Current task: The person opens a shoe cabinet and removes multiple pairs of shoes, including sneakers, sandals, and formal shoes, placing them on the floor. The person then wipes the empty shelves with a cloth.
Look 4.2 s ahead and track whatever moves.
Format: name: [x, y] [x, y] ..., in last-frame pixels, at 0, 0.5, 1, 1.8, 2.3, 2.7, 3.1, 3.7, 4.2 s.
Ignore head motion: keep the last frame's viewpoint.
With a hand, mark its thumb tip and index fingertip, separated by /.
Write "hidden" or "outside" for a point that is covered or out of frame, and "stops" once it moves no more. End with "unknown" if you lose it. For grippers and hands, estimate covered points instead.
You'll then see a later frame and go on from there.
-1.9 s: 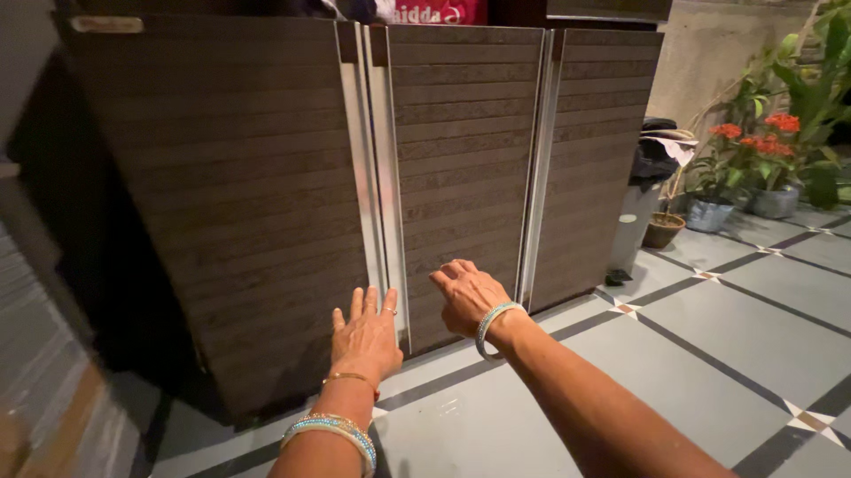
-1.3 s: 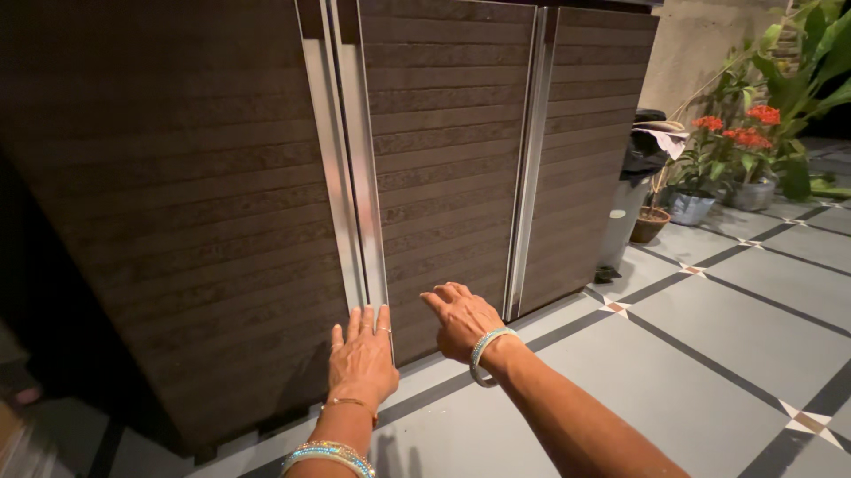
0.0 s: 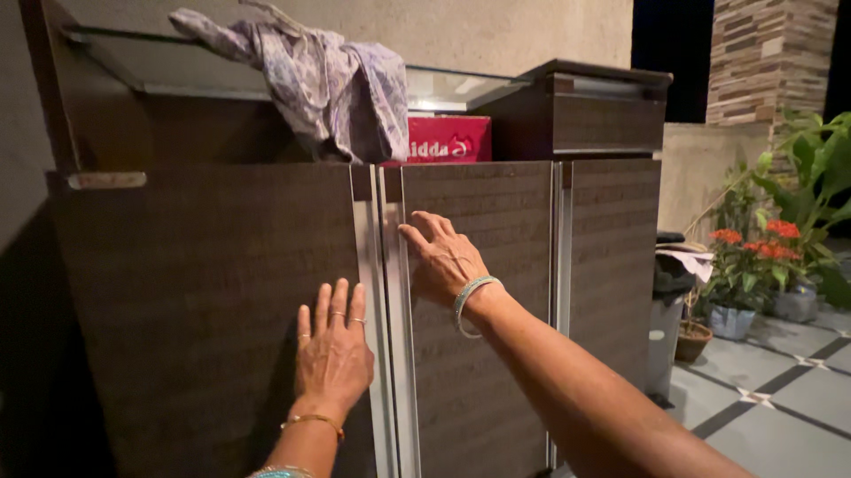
dark brown cabinet door: [479, 339] [479, 339] [469, 321] [465, 320] [485, 338] [548, 335] [592, 338] [613, 337] [613, 337]
dark brown cabinet door with a metal badge: [226, 352] [226, 352] [210, 334] [217, 318] [218, 328] [222, 312] [265, 302] [263, 316] [201, 364]
left hand: [357, 342]/[359, 282] [359, 240]/[359, 185] [361, 218]/[353, 171] [373, 193]/[349, 168] [356, 205]/[334, 165] [357, 202]/[329, 159] [359, 209]/[330, 167] [373, 217]/[340, 168] [365, 223]/[317, 156]
right hand: [424, 279]/[406, 227] [410, 221]/[394, 171] [384, 214]/[381, 177] [372, 194]/[392, 160] [422, 199]/[431, 160] [549, 188]/[549, 164] [664, 199]/[648, 164] [457, 342]/[449, 289] [325, 398]/[347, 383]

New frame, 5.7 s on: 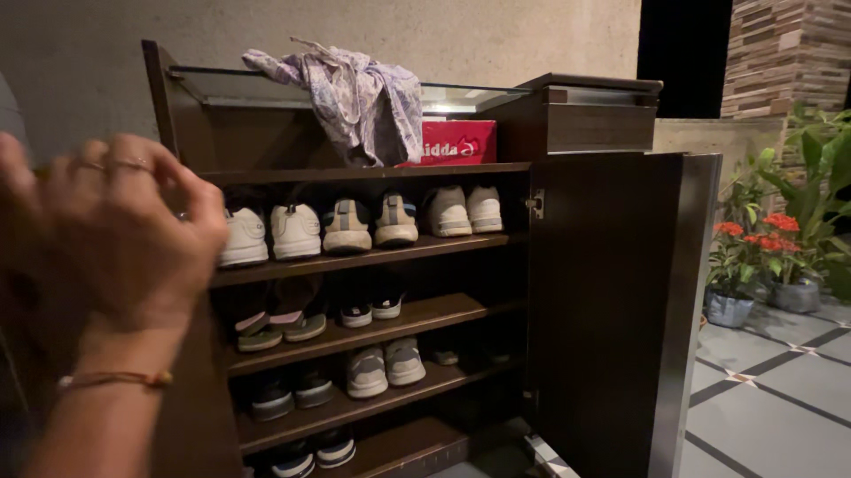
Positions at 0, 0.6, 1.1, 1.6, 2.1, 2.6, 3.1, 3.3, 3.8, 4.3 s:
dark brown cabinet door with a metal badge: [60, 365] [202, 301] stops
pair of dark sneakers with beige heels and blue accents: [371, 223] [371, 223] [371, 223] [371, 223] [371, 223] [348, 211] [352, 213] [360, 218] [363, 219] [362, 225]
left hand: [166, 167]/[159, 194] [301, 217]/[294, 221] [350, 272]/[341, 275] [352, 301]/[347, 304] [346, 266]/[333, 246] [335, 275]/[321, 259] [312, 271]/[317, 258] [333, 271]/[323, 256] [334, 273]/[322, 256] [335, 292]/[318, 269]
right hand: outside [275, 417]/[275, 402] [374, 340]/[393, 342] [385, 289]/[395, 283] [336, 207]/[361, 176] [327, 195]/[353, 184] [330, 201]/[359, 195] [324, 206]/[353, 199] [341, 199]/[373, 197] [346, 200]/[378, 209]

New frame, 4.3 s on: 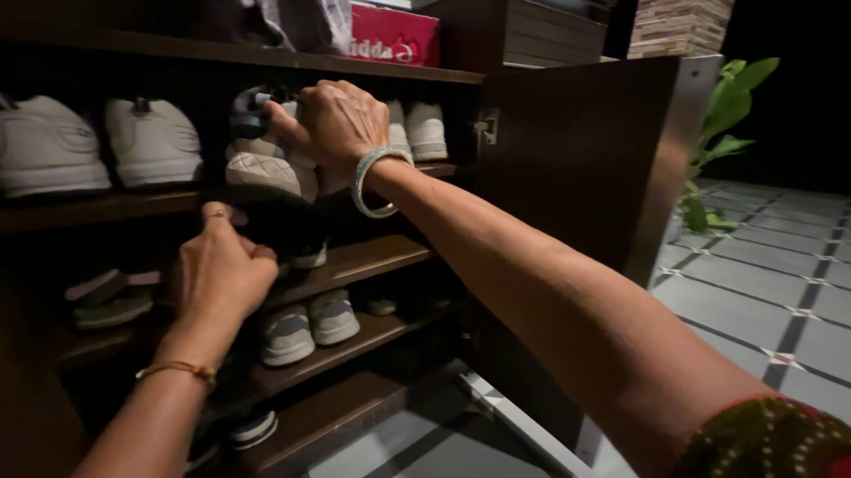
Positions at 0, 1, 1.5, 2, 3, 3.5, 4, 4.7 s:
dark brown cabinet door: [578, 219] [578, 219] [578, 219] [578, 219] [578, 219] [578, 219] [578, 219] [634, 286]
pair of dark sneakers with beige heels and blue accents: [295, 153] [447, 306] [571, 413] outside outside outside outside outside
left hand: [261, 251]/[229, 218] [310, 319]/[304, 276] [408, 391]/[400, 374] [507, 471]/[505, 476] outside outside outside/[665, 453] [633, 415]/[637, 360]
right hand: [268, 110]/[318, 129] [449, 265]/[497, 267] [535, 384]/[589, 382] [663, 473]/outside outside outside outside [680, 412]/[702, 366]

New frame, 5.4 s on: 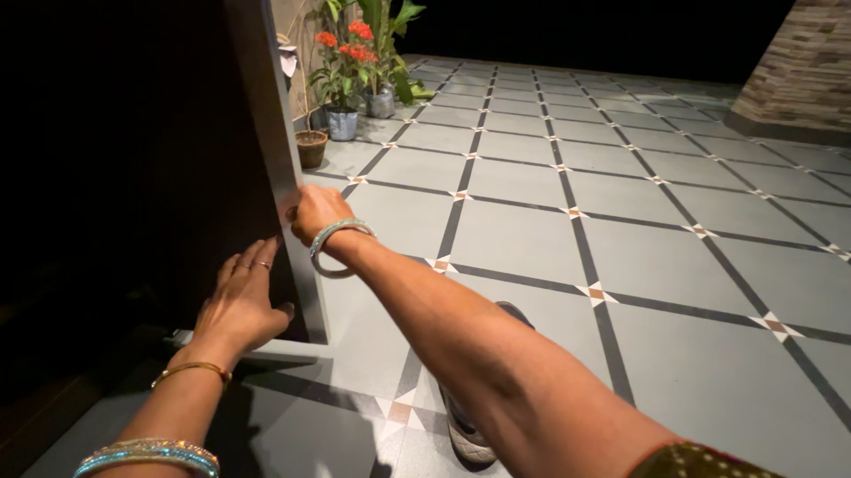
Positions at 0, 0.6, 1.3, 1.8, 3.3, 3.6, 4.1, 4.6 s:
dark brown cabinet door: [179, 173] [171, 162] [172, 97] stops
left hand: [289, 311]/[268, 237] [215, 304]/[209, 225] [21, 325]/[23, 224] outside outside outside outside outside
right hand: [295, 216]/[297, 205] [292, 230]/[288, 233] [121, 236]/[165, 234] [42, 227]/[85, 223] outside outside outside outside

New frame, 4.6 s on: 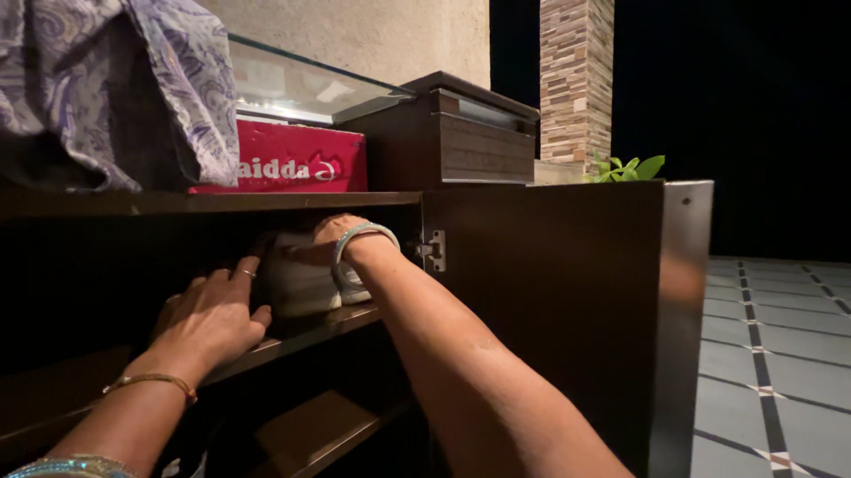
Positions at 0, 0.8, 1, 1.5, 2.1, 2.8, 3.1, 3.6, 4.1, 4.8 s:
pair of off-white sneakers with grey heel strips: [323, 275] [324, 305] [329, 320] outside outside outside outside outside outside outside
left hand: [266, 313]/[250, 262] [230, 354]/[245, 267] [224, 354]/[254, 273] outside/[382, 442] outside outside outside outside outside outside
right hand: [292, 252]/[324, 247] [265, 323]/[320, 272] [276, 353]/[338, 277] outside outside outside outside outside outside outside

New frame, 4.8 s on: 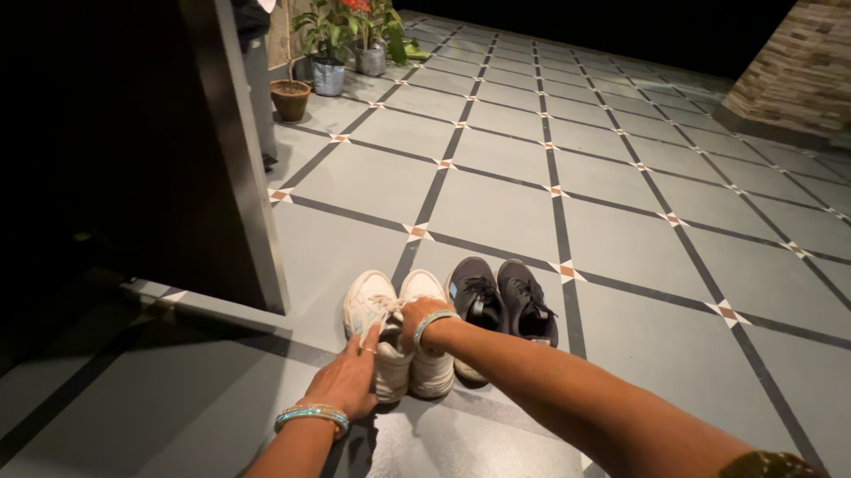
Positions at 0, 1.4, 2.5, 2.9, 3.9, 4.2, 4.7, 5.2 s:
pair of off-white sneakers with grey heel strips: [398, 332] [435, 284] [435, 284] hidden hidden hidden hidden hidden
left hand: [370, 404]/[371, 324] [223, 398]/[243, 314] outside unknown
right hand: [409, 345]/[417, 328] [303, 345]/[329, 333] outside outside unknown

